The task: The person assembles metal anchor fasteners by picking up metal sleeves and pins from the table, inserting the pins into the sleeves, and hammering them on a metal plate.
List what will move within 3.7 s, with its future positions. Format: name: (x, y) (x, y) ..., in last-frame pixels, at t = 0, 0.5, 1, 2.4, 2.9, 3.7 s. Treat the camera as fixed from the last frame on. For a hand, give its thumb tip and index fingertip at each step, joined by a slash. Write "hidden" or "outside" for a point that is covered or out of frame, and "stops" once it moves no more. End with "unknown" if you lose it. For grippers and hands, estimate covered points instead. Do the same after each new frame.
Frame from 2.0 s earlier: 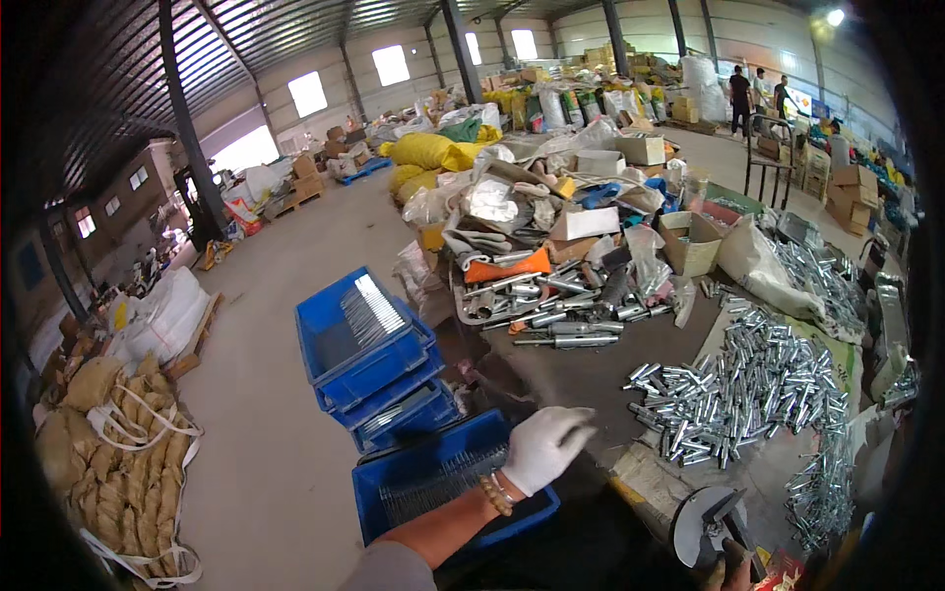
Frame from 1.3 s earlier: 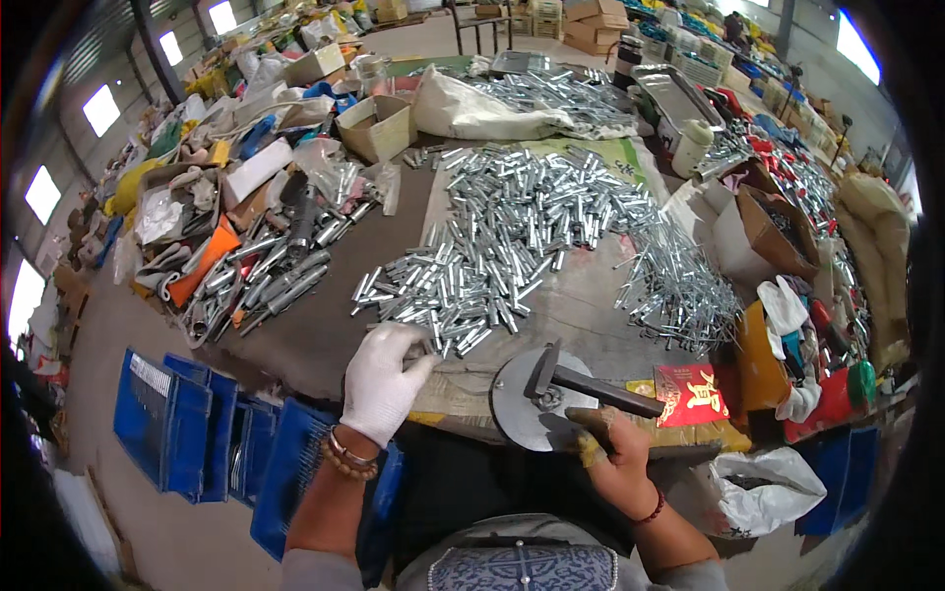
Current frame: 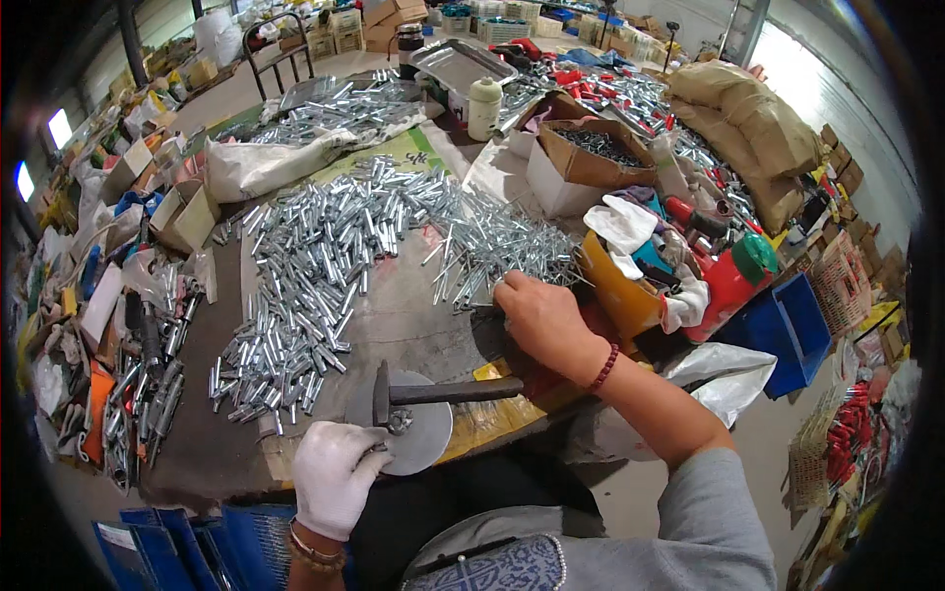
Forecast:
thin metal pin: (495, 300) (422, 436) (404, 440) (424, 442) (428, 437) (402, 450)
right hand: (513, 315)/(506, 306) (474, 433)/(463, 414) (447, 443)/(443, 434) (496, 326)/(497, 313) (487, 330)/(489, 315) (420, 459)/(399, 431)

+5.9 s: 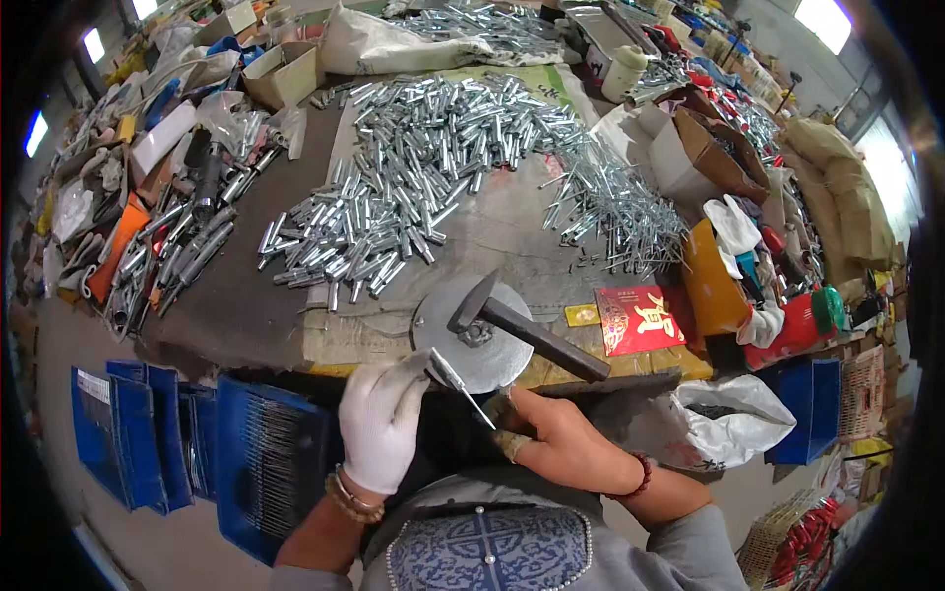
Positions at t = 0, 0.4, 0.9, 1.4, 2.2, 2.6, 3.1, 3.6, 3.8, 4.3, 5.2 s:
silver metal sleeve: (446, 369) (432, 376) (294, 438) hidden hidden hidden hidden hidden hidden hidden hidden
thin metal pin: (480, 411) (460, 423) (324, 452) hidden hidden hidden hidden hidden hidden hidden hidden
silver metal sleeve: hidden hidden hidden hidden hidden (318, 297) (436, 349) (440, 362) (440, 365) (442, 370) (434, 371)
thin metal pin: hidden hidden hidden hidden hidden hidden (594, 283) (483, 368) stops
left hand: (420, 384)/(422, 355) (442, 400)/(412, 353) (296, 439)/(279, 430) (266, 447)/(255, 446) (328, 304)/(309, 264) (321, 326)/(311, 274) (447, 367)/(446, 330) (430, 370)/(437, 357) (431, 373)/(434, 359) (432, 376)/(436, 362) (425, 377)/(418, 373)
right hand: (504, 443)/(515, 418) (479, 462)/(483, 434) (542, 358)/(542, 318) (552, 350)/(550, 314) (506, 393)/(490, 350) (626, 276)/(623, 270) (595, 294)/(598, 266) (524, 384)/(523, 371) (519, 383)/(519, 371) (512, 386)/(510, 373) (557, 282)/(563, 272)

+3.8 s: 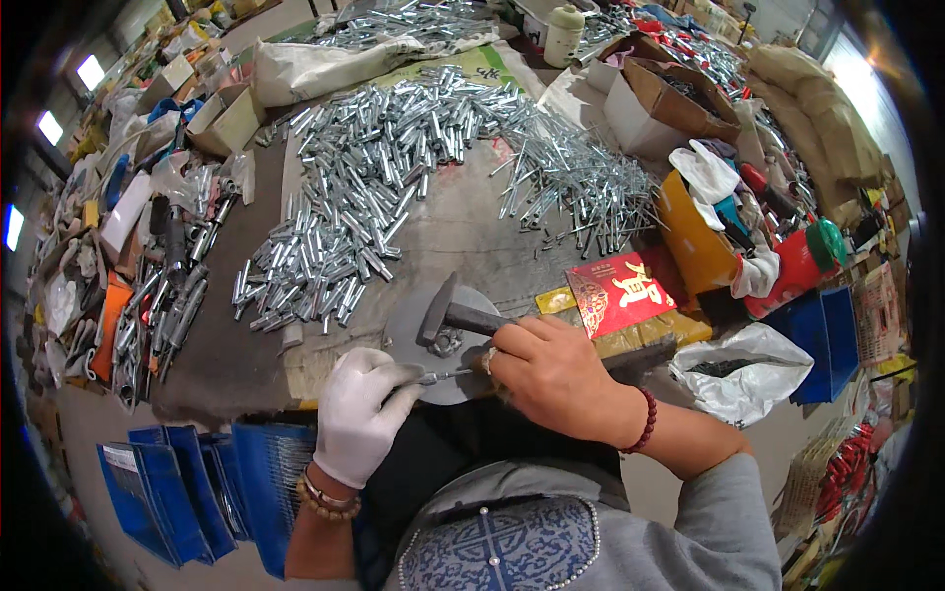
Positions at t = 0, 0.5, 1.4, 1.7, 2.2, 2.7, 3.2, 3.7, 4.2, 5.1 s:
dark metal hammer: (484, 322) (484, 322) (484, 322) (484, 322) (484, 322) (484, 322) (484, 322) (484, 322) (474, 315) (420, 328)
silver metal sleeve: (421, 380) (424, 384) (420, 384) (415, 374) (408, 369) (404, 361) (402, 370) (405, 374) (427, 376) (431, 381)
thin metal pin: (456, 374) (454, 378) (464, 373) (442, 375) hidden hidden hidden hidden (478, 366) (460, 375)
left hand: (414, 389)/(414, 375) (416, 391)/(416, 378) (412, 392)/(404, 390) (413, 387)/(408, 382) (411, 386)/(407, 385) (404, 387)/(403, 381) (395, 386)/(398, 377) (405, 390)/(399, 384) (421, 388)/(419, 377) (428, 392)/(425, 379)
right hand: (503, 384)/(499, 372) (496, 388)/(490, 376) (530, 270)/(534, 258) (465, 381)/(454, 350) (454, 391)/(440, 365) (448, 397)/(436, 373) (441, 396)/(436, 379) (449, 389)/(438, 375) (524, 339)/(514, 312) (483, 404)/(483, 379)

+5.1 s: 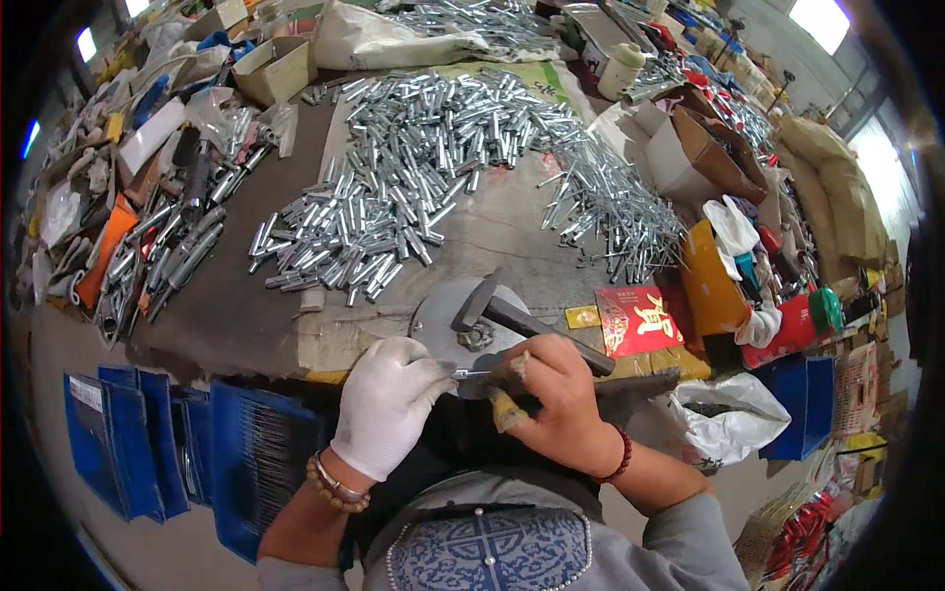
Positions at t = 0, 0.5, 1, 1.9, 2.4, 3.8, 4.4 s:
dark metal hammer: (523, 322) (523, 322) (523, 322) (523, 322) (523, 322) (507, 376) (512, 348)
thin metal pin: (481, 372) (492, 374) (490, 374) (487, 376) hidden (516, 373) (497, 372)
right hand: (498, 404)/(506, 379) (510, 373)/(502, 344) (489, 378)/(452, 311) (488, 383)/(454, 321) (484, 386)/(431, 333) (545, 402)/(519, 379) (548, 384)/(518, 349)

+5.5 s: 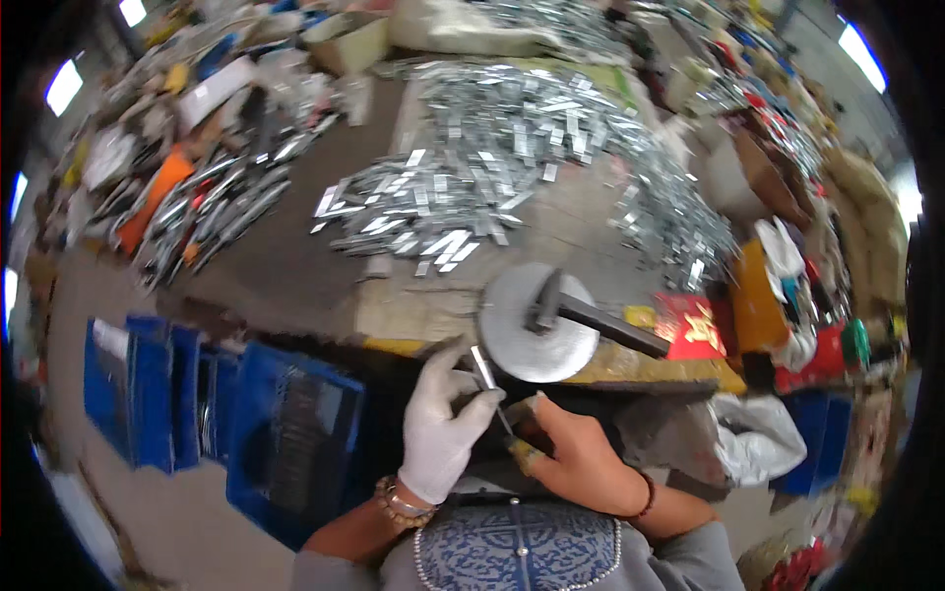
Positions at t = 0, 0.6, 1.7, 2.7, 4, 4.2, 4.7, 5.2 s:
silver metal sleeve: (481, 368) (309, 434) hidden hidden hidden hidden hidden hidden
thin metal pin: (503, 420) (340, 450) hidden hidden hidden hidden hidden hidden
silver metal sleeve: hidden hidden (428, 254) (507, 348) (509, 359) (506, 358) (510, 360) (517, 357)
thin metal pin: hidden hidden hidden (575, 348) (538, 361) (556, 359) (562, 360) (542, 361)
left hand: (491, 395)/(461, 337) (314, 433)/(297, 423) (427, 268)/(431, 247) (495, 354)/(505, 341) (499, 366)/(505, 355) (495, 365)/(502, 355) (499, 366)/(505, 355) (504, 365)/(509, 356)
right hand: (516, 451)/(518, 417) (610, 349)/(614, 313) (564, 386)/(556, 357) (602, 363)/(602, 350) (561, 378)/(568, 369) (649, 316)/(655, 311) (655, 284)/(664, 276) (559, 376)/(560, 349)

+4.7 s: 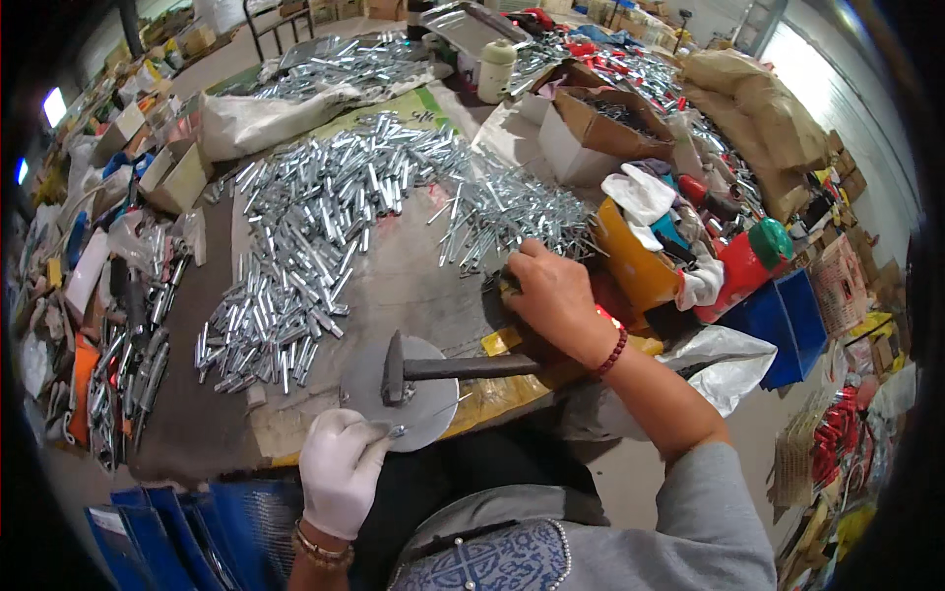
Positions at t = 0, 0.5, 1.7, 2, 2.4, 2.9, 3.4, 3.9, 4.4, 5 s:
dark metal hammer: (450, 368) (450, 368) (436, 367) (443, 403) (443, 398) (451, 373) stops
silver metal sleeve: (390, 433) (394, 428) (395, 428) (393, 427) (395, 429) (390, 432) (372, 441) (301, 530) hidden hidden
thin metal pin: (439, 412) (415, 424) (438, 408) (434, 413) (443, 418) (428, 443) (410, 478) (331, 535) hidden hidden
left hand: (384, 440)/(381, 431) (388, 438)/(385, 430) (386, 438)/(385, 424) (385, 438)/(381, 426) (386, 442)/(382, 429) (378, 441)/(375, 426) (382, 467)/(342, 428) (301, 530)/(288, 524) (281, 540)/(273, 542) (257, 424)/(247, 413)
right hand: (512, 291)/(518, 278) (438, 431)/(421, 410) (479, 382)/(454, 356) (492, 419)/(452, 402) (494, 413)/(449, 391) (471, 460)/(469, 439) (437, 505)/(429, 482) (481, 386)/(470, 353) (494, 372)/(483, 344) (461, 417)/(438, 397)

